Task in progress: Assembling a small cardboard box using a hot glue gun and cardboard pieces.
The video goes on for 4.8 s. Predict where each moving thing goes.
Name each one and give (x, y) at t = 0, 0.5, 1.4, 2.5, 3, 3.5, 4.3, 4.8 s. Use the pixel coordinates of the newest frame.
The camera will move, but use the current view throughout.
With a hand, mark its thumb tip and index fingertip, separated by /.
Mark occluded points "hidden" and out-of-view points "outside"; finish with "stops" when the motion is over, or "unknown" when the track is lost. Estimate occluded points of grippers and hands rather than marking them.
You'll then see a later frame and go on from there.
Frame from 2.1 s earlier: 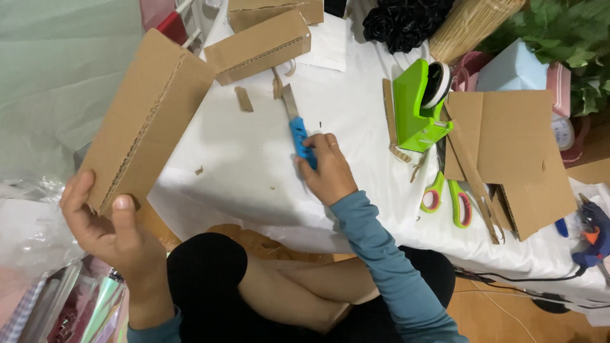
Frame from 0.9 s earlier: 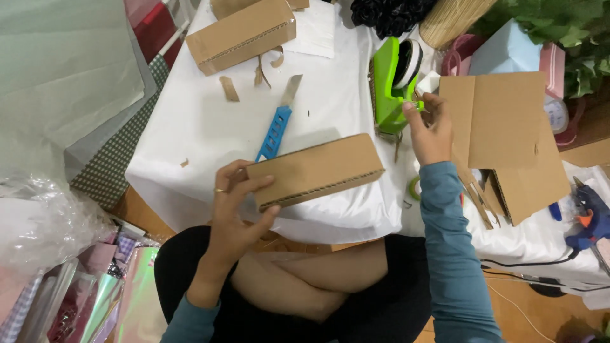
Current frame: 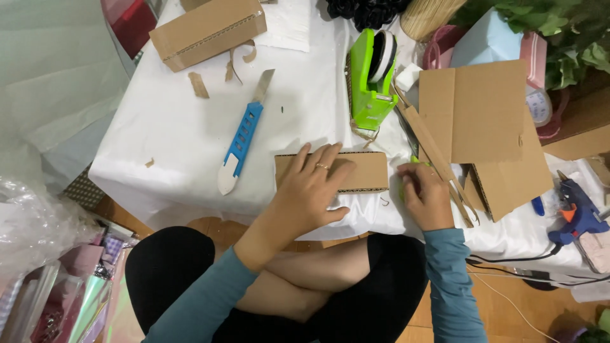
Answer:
small folded cardboard box: (332, 172) (334, 144) stops
strip of clear tape: (393, 143) (401, 102) (397, 79) (383, 187) (385, 166) (390, 153) (387, 119) (386, 113)
left hand: (345, 209)/(347, 168) (365, 170)/(361, 124) (358, 164)/(360, 121) (366, 165)/(361, 125) (370, 167)/(366, 123) (374, 164)/(371, 116) (366, 173)/(368, 126) (371, 173)/(369, 123)
right hand: (407, 178)/(399, 171) (417, 126)/(413, 118) (400, 72)/(423, 58) (381, 198)/(398, 188) (379, 177)/(398, 164) (387, 162)/(408, 150) (407, 107)/(403, 101) (391, 86)/(401, 77)

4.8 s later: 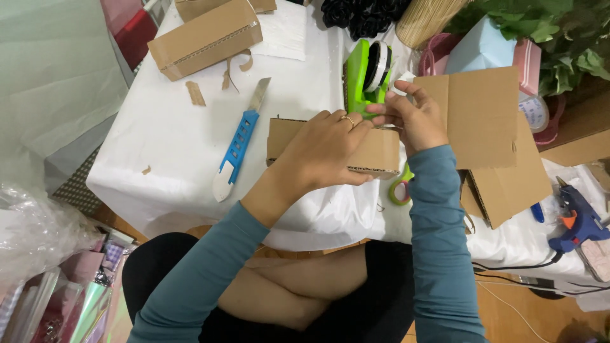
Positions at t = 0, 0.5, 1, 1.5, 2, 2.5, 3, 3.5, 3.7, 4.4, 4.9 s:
small folded cardboard box: (334, 148) (330, 164) (328, 185) (322, 194) (320, 196) (322, 195) (324, 203) (323, 201) stops
strip of clear tape: (383, 119) (387, 114) (390, 124) (378, 145) (374, 152) (374, 150) (375, 158) (377, 158) (376, 159) (377, 162) (378, 156)
left hand: (368, 179)/(366, 129) (365, 194)/(367, 143) (355, 217)/(367, 165) (356, 204)/(357, 190) (352, 208)/(358, 192) (352, 215)/(361, 183) (354, 220)/(365, 195) (357, 217)/(365, 195) (358, 210)/(362, 199) (350, 205)/(358, 195) (350, 203)/(356, 195)
right hand: (387, 93)/(398, 84) (378, 83)/(390, 74) (391, 88)/(405, 73) (382, 117)/(396, 100) (375, 119)/(384, 122) (379, 112)/(382, 117) (377, 128)/(379, 132) (385, 123)/(388, 126) (382, 125)/(385, 128) (375, 115)/(379, 124) (381, 109)/(384, 115)

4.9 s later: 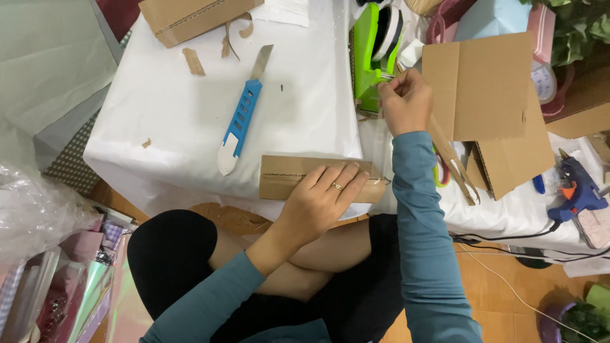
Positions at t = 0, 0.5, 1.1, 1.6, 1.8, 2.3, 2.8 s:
small folded cardboard box: (322, 179) (320, 180) (320, 179) (321, 178) (320, 179) (319, 182) (318, 162)
strip of clear tape: (380, 133) (390, 126) (375, 130) (373, 133) (373, 130) (374, 131) (379, 120)
left hand: (354, 182)/(361, 174) (353, 183)/(361, 177) (352, 189)/(362, 184) (353, 195)/(362, 178) (350, 210)/(362, 160) (351, 208)/(357, 160) (353, 180)/(361, 147)
right hand: (385, 83)/(388, 90) (405, 94)/(408, 96) (382, 92)/(384, 95) (375, 103)/(378, 106) (376, 100)/(380, 103) (383, 100)/(386, 103) (385, 88)/(390, 91)

